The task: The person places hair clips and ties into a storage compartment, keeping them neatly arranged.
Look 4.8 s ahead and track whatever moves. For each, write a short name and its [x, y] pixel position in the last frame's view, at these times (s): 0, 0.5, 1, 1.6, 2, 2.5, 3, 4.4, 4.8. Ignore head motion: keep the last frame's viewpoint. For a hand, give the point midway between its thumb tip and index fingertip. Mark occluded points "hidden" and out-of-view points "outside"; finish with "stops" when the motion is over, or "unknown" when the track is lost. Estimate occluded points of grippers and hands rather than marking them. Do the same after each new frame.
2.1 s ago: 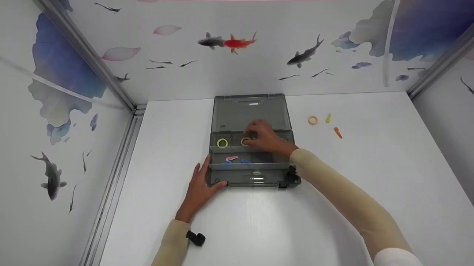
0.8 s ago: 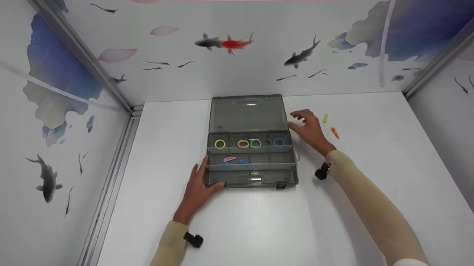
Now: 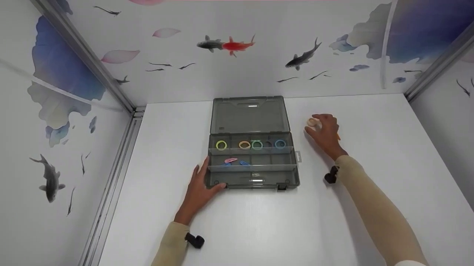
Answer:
peach hair tie: [312, 122] [311, 122] [311, 122] [310, 123] [306, 126] [298, 128] [287, 131] [255, 138] [249, 138]
right hand: [311, 123] [315, 125] [315, 125] [314, 126] [310, 128] [303, 131] [292, 135] [259, 141] [253, 142]

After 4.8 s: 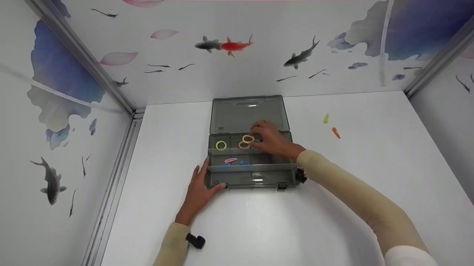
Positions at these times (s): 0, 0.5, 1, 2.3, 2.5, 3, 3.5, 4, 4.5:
peach hair tie: [248, 138] [241, 138] [235, 140] [232, 146] stops
right hand: [253, 142] [246, 143] [239, 143] [248, 139] [257, 137] [272, 134] [287, 134] [303, 134] [321, 132]

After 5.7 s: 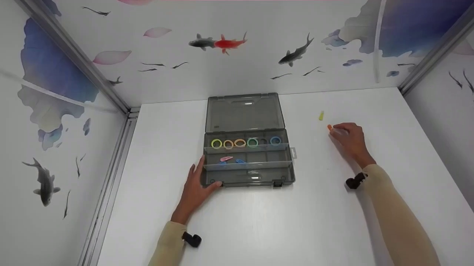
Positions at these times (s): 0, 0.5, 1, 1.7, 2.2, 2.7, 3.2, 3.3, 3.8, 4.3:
right hand: [334, 130] [332, 129] [332, 128] [330, 128] [331, 128] [329, 127] [331, 130] [331, 129] [321, 132] [308, 138]

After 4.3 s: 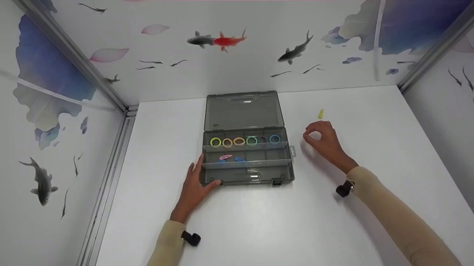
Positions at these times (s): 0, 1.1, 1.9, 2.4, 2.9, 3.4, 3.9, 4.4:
right hand: [307, 136] [285, 151] [282, 152] [281, 151] [282, 151] [290, 146] [298, 142] [305, 136]

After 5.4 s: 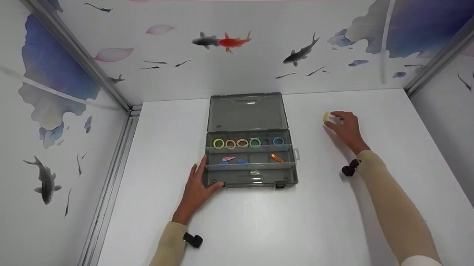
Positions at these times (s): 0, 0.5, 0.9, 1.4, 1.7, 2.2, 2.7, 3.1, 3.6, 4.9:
yellow hair clip: [326, 116] [325, 117] [325, 117] [325, 116] [325, 117] [320, 122] [316, 128] [312, 131] [305, 138] [283, 149]
right hand: [330, 119] [330, 118] [329, 118] [327, 118] [326, 118] [322, 123] [319, 129] [315, 132] [307, 140] [285, 151]

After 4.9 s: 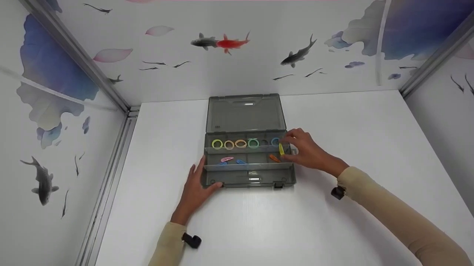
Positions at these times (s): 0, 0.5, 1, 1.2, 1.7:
yellow hair clip: [281, 149] [271, 152] [266, 154] [265, 155] [263, 160]
right hand: [283, 151] [274, 155] [268, 156] [268, 155] [275, 153]

